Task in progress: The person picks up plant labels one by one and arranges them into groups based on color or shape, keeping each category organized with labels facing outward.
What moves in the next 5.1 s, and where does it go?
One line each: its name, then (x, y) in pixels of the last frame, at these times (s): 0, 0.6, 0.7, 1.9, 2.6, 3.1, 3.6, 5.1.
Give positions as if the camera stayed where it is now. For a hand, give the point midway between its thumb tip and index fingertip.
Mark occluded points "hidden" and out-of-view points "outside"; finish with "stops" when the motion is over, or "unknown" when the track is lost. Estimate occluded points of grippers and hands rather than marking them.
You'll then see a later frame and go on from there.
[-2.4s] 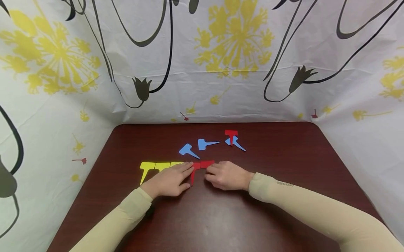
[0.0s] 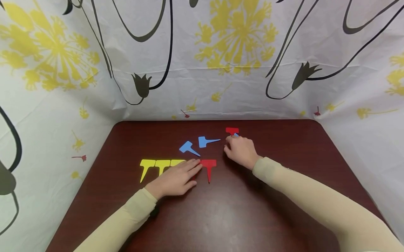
red T-shaped plant label: (232, 132) (232, 132) (232, 132) (225, 134) (225, 139) (226, 151) (226, 158) (227, 163)
right hand: (231, 146) (239, 145) (239, 145) (238, 144) (240, 150) (244, 158) (237, 166) (231, 175)

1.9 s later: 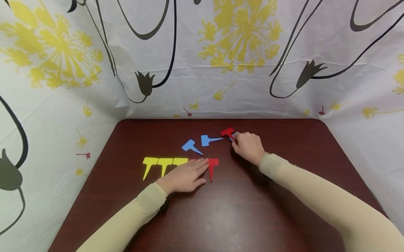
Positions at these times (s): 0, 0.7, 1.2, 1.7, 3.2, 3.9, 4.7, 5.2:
red T-shaped plant label: (229, 133) (228, 138) (229, 150) (229, 156) (230, 162) (227, 164) stops
right hand: (241, 143) (243, 149) (247, 157) (240, 165) (234, 174) (231, 180) (232, 171) (225, 156)

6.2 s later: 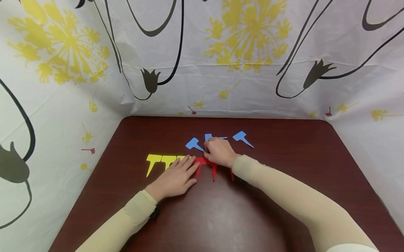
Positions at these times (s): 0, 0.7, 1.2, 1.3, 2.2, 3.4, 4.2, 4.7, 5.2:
blue T-shaped plant label: (194, 144) (199, 138) (217, 140) (219, 141) (242, 150) (247, 164) stops
right hand: (210, 152) (216, 146) (232, 150) (235, 151) (258, 163) (258, 174) (252, 169) stops

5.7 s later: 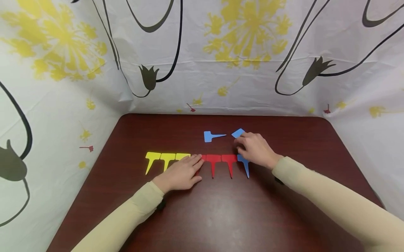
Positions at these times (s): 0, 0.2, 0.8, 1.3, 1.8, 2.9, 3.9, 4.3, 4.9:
blue T-shaped plant label: (211, 136) (211, 136) (211, 136) (209, 137) (208, 132) (241, 136) (262, 154) (262, 159) (260, 160)
right hand: (240, 146) (235, 140) (229, 135) (228, 136) (226, 133) (259, 137) (274, 162) (271, 172) (264, 165)

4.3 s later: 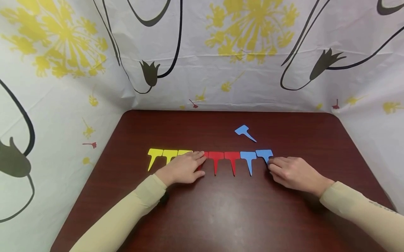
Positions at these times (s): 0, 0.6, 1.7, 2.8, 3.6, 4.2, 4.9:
blue T-shaped plant label: (244, 132) (244, 132) (244, 132) (244, 132) (243, 133) (241, 136) (253, 136)
right hand: (275, 170) (268, 163) unknown

